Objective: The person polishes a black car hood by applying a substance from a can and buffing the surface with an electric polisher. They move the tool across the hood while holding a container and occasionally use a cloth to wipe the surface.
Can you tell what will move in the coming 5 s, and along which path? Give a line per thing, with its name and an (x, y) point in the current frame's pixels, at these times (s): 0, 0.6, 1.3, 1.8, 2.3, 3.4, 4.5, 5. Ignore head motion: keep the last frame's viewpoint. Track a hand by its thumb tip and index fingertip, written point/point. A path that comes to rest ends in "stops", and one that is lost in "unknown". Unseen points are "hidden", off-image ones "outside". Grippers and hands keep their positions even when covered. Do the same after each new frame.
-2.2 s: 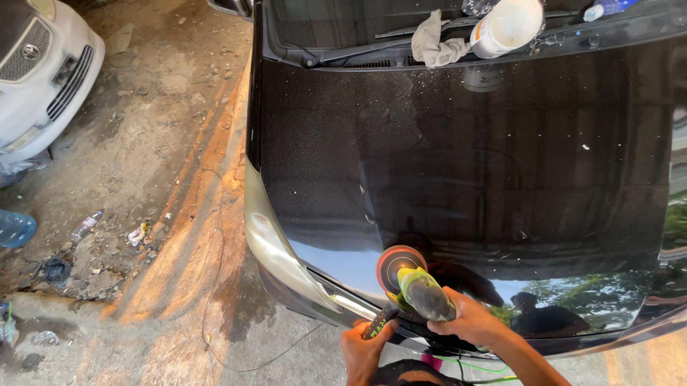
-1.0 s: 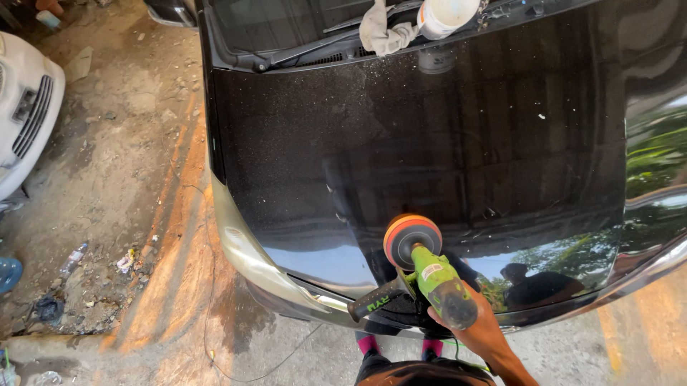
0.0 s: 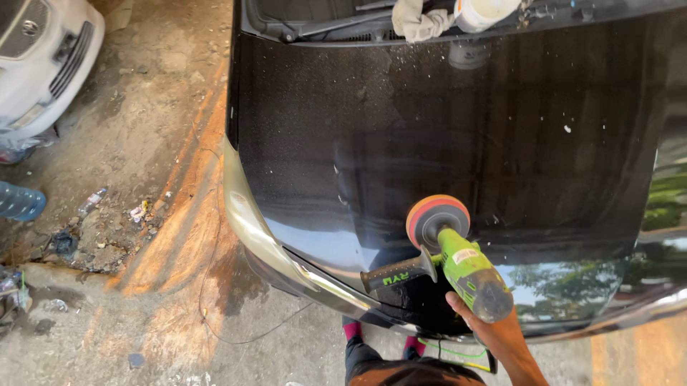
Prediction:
green electric polisher: (462, 261) (454, 244) (454, 171) (445, 110) (431, 11) (462, 27) (463, 37) (461, 40)
open white metal can: hidden (299, 269) (367, 215) (368, 125) (375, 21) (361, 1) (356, 13) (348, 9)
left hand: (290, 358)/(300, 371) (268, 254)/(301, 245) (319, 183)/(349, 179) (347, 107)/(364, 106) (352, 7)/(366, 6) outside (342, 13)/outside outside
right hand: (450, 292)/(464, 278) (438, 275)/(449, 275) (400, 189)/(425, 181) (402, 132)/(420, 126) (395, 49)/(404, 58) (422, 56)/(439, 48) (423, 63)/(438, 55) (421, 67)/(436, 59)

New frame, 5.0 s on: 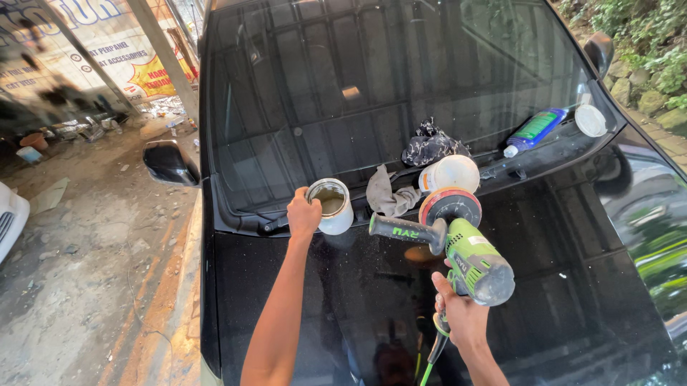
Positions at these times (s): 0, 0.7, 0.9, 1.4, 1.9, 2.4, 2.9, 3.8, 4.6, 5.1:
green electric polisher: (467, 247) (465, 254) (465, 254) (460, 254) (460, 254) (472, 279) (547, 348) outside outside (559, 374)
open white metal can: (331, 206) (311, 209) stops
left hand: (314, 197)/(307, 187) (346, 232)/(338, 224) (337, 227)/(333, 216) (332, 210)/(326, 204) (330, 209)/(321, 203) (338, 205)/(316, 203) outside/(391, 368) outside (328, 247)/(309, 223) (342, 221)/(326, 211)
right hand: (435, 275)/(445, 262) (435, 283)/(445, 270) (435, 282)/(444, 270) (430, 283)/(439, 270) (430, 285)/(439, 272) (439, 314)/(449, 298) (500, 383)/(514, 362) outside outside outside/(557, 372)

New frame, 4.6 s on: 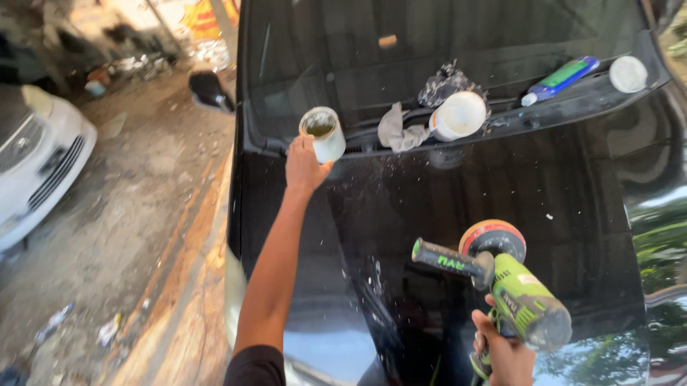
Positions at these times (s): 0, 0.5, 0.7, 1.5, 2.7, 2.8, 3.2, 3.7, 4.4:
green electric polisher: (515, 285) (507, 281) (515, 274) (510, 289) (540, 336) (535, 335) (521, 366) outside outside
left hand: (329, 165)/(314, 142) (346, 148)/(335, 142) (351, 135)/(343, 133) (399, 332)/(371, 290) (389, 355)/(354, 333) (388, 330)/(357, 309) outside/(349, 381) (405, 384)/outside outside
right hand: (474, 318)/(490, 300) (485, 292)/(507, 281) (476, 296)/(497, 284) (470, 319)/(483, 303) (511, 380)/(515, 353) (511, 385)/(514, 360) outside outside outside

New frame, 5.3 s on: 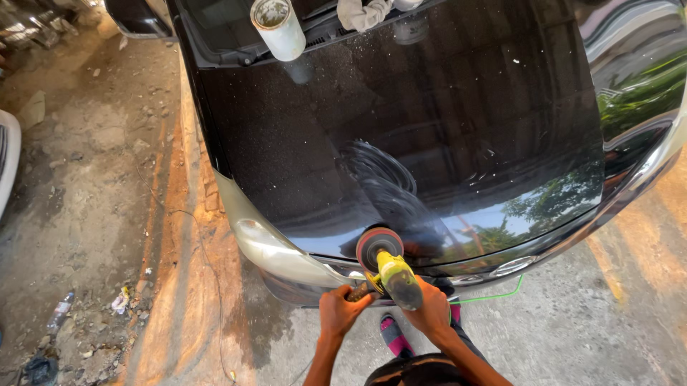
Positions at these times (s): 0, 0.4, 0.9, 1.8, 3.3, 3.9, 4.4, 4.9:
green electric polisher: (391, 269) (442, 274) (411, 269) (432, 275) (418, 286) (466, 278) (488, 272) (514, 274)
left hand: (375, 295)/(354, 300) (421, 296)/(397, 294) (391, 294)/(369, 297) (411, 298)/(387, 301) (400, 312)/(381, 315) (447, 302)/(428, 301) (472, 294)/(452, 293) (498, 295)/(469, 295)
right hand: (400, 298)/(408, 283) (443, 302)/(463, 301) (418, 298)/(431, 279) (440, 308)/(448, 304) (432, 319)/(442, 308) (476, 311)/(485, 309) (498, 304)/(508, 307) (522, 305)/(529, 308)

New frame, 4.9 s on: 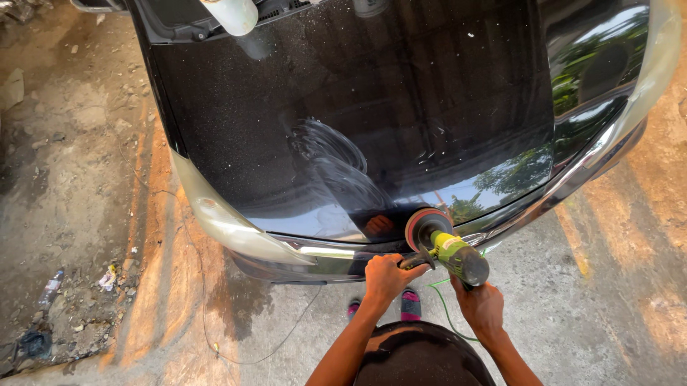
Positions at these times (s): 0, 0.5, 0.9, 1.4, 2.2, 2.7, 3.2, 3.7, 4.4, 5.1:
green electric polisher: (447, 247) (390, 262) (421, 246) (453, 164) (436, 227) (403, 206) (377, 214) (423, 242) (378, 231) (373, 215)
left hand: (427, 268)/(403, 269) (374, 287)/(358, 289) (404, 270)/(387, 273) (442, 191)/(418, 210) (430, 254)/(415, 267) (397, 237)/(381, 256) (370, 246)/(359, 267) (407, 267)/(389, 275) (366, 259)/(354, 274) (365, 244)/(353, 264)
right hand: (453, 276)/(462, 279) (403, 292)/(413, 276) (433, 276)/(442, 270) (468, 186)/(488, 175) (460, 254)/(471, 231) (424, 231)/(440, 215) (400, 240)/(414, 226) (438, 272)/(450, 268) (396, 256)/(412, 242) (391, 238)/(410, 226)

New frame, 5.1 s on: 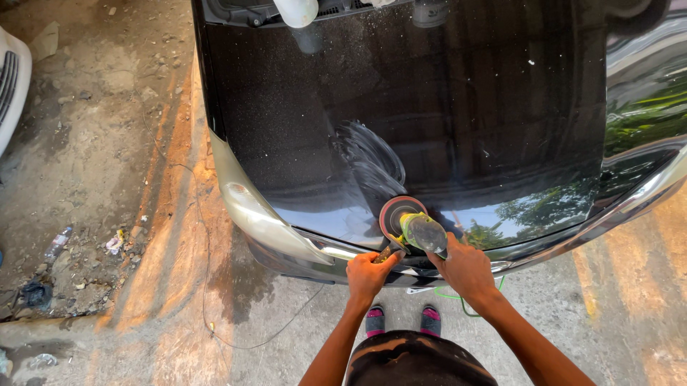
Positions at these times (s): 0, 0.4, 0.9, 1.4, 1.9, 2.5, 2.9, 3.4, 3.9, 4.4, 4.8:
green electric polisher: (413, 226) (412, 263) (424, 246) (430, 253) (452, 273) (398, 239) (384, 184) (370, 123) (349, 80) (348, 65) (373, 101)
left hand: (402, 255)/(384, 272) (399, 288)/(384, 301) (412, 273)/(391, 288) (419, 282)/(398, 294) (431, 297)/(409, 296) (383, 268)/(368, 283) (377, 212)/(365, 237) (365, 147)/(357, 178) (343, 101)/(336, 132) (341, 87)/(333, 118) (369, 125)/(361, 157)
right hand: (428, 253)/(449, 244) (427, 289)/(442, 276) (439, 272)/(457, 260) (446, 282)/(462, 265) (460, 308)/(468, 308) (412, 265)/(433, 257) (401, 200)/(423, 193) (384, 137)/(404, 128) (363, 94)/(382, 84) (360, 79)/(379, 71) (388, 113)/(406, 102)

